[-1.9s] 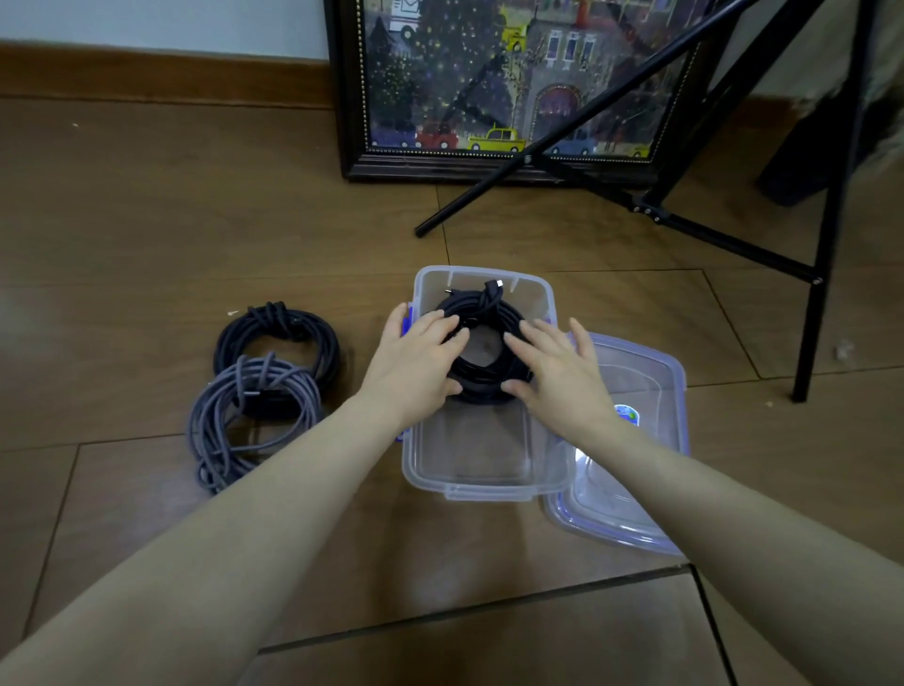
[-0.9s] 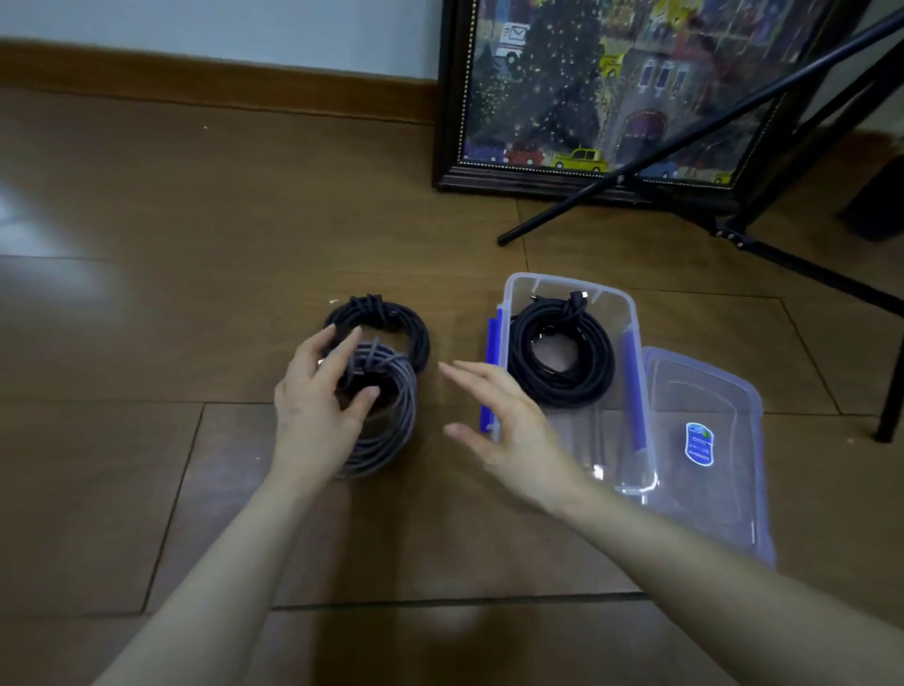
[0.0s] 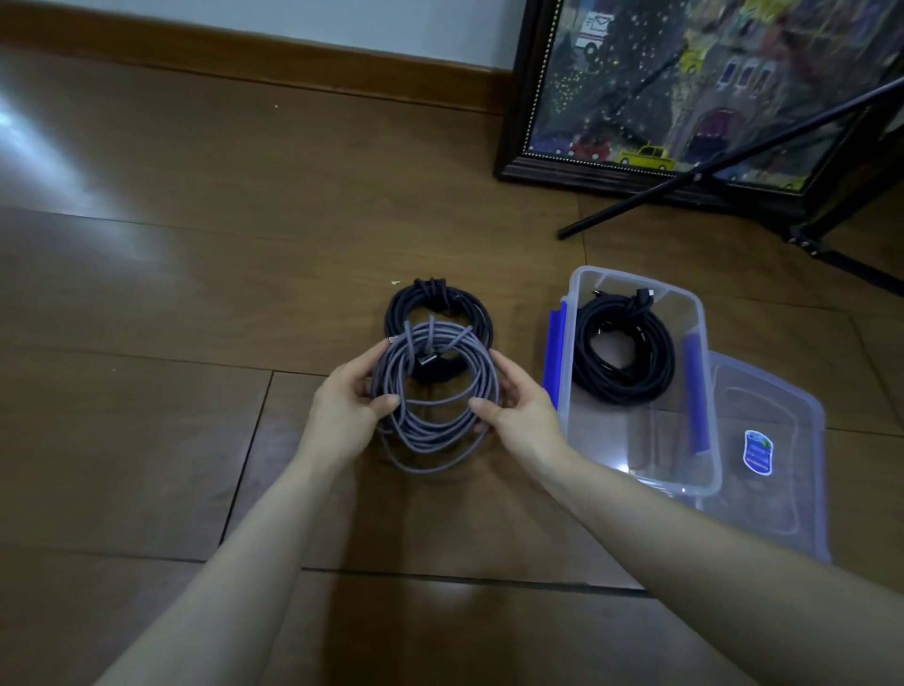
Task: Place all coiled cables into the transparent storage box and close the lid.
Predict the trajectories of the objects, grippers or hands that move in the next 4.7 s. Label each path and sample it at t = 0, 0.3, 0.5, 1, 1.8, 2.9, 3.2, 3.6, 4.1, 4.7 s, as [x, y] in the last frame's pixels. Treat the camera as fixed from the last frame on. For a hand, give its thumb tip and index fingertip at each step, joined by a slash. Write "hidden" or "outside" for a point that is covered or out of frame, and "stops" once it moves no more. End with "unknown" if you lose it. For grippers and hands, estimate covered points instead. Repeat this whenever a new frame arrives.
gray coiled cable: [435, 389] [439, 386] [440, 390] [436, 375] [689, 370] [633, 386] stops
left hand: [391, 400]/[390, 335] [400, 400]/[392, 333] [405, 404]/[400, 332] [398, 391]/[395, 334] [633, 375]/[640, 320] [597, 389]/[599, 315] [586, 393]/[597, 325] [618, 367]/[609, 311] [446, 320]/[439, 278] [411, 346]/[380, 303]
right hand: [472, 406]/[488, 351] [479, 404]/[488, 352] [478, 400]/[484, 350] [479, 381]/[481, 330] [738, 385]/[738, 331] [670, 390]/[672, 347] [662, 404]/[668, 359] [639, 384]/[650, 328] [503, 336]/[520, 279] [462, 359]/[492, 313]

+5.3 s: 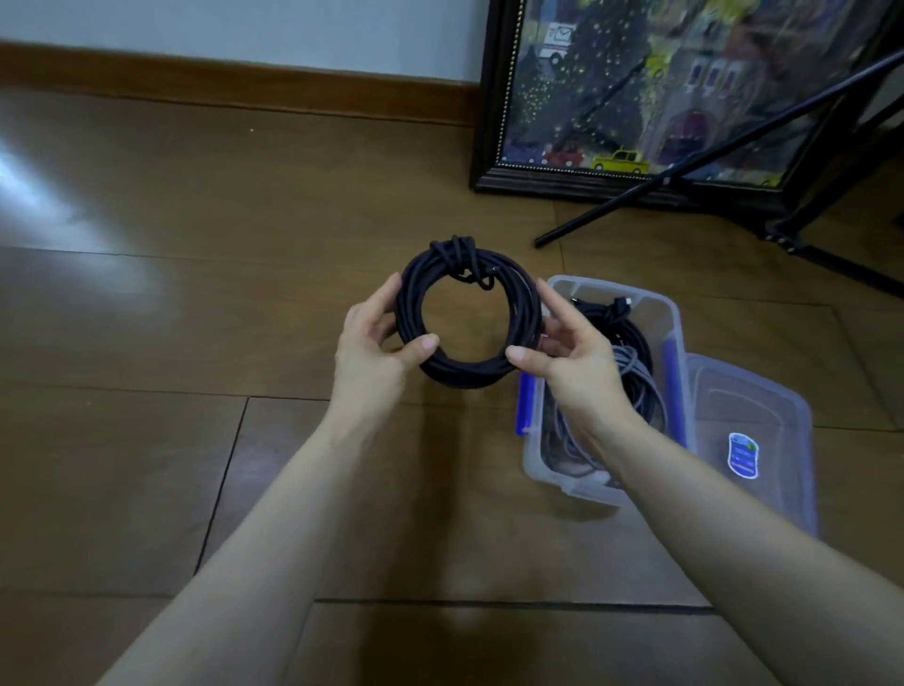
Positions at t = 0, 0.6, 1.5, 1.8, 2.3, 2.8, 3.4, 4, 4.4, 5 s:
black coiled cable: [468, 314] [621, 411] [601, 434] [592, 429] [592, 429] [592, 429] [592, 429] [592, 429] [592, 429] hidden
clear plastic lid with blue trim: [743, 455] [743, 455] [743, 455] [743, 455] [743, 455] [743, 455] [742, 467] [765, 474] [824, 439] [634, 379]
left hand: [437, 337]/[400, 267] [595, 432]/[568, 347] [572, 447]/[574, 362] [566, 442]/[568, 367] [695, 468]/[701, 397] [779, 495]/[753, 431] [728, 482]/[693, 421] [756, 502]/[705, 424] [830, 479]/[770, 391] [627, 406]/[574, 347]
right hand: [509, 355]/[538, 281] [671, 463]/[696, 397] [638, 470]/[657, 396] [635, 461]/[645, 395] [725, 466]/[752, 413] [807, 512]/[836, 465] [787, 530]/[818, 485] [786, 525]/[810, 488] [840, 489]/[876, 455] [680, 427]/[694, 377]

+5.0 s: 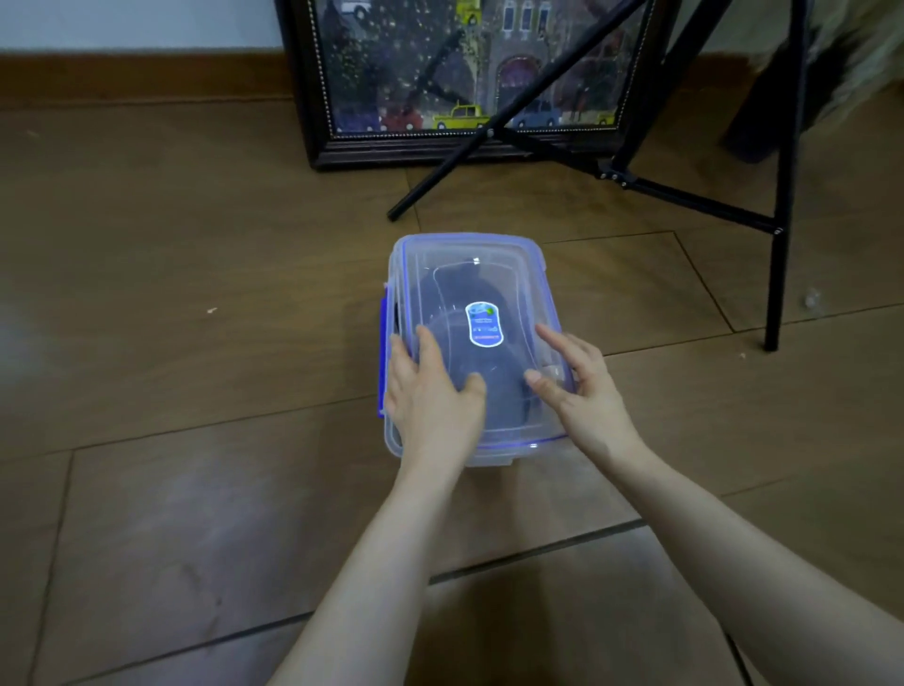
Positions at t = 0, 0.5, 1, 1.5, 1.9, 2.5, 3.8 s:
left hand: [472, 369]/[416, 320] [434, 371]/[392, 324] [408, 338]/[397, 317] [409, 338]/[389, 313] [409, 346]/[373, 323] [412, 346]/[388, 333] [405, 341]/[388, 323]
right hand: [527, 377]/[534, 325] [511, 382]/[518, 332] [523, 346]/[536, 305] [518, 344]/[535, 308] [517, 344]/[543, 335] [519, 342]/[532, 343] [520, 346]/[527, 342]

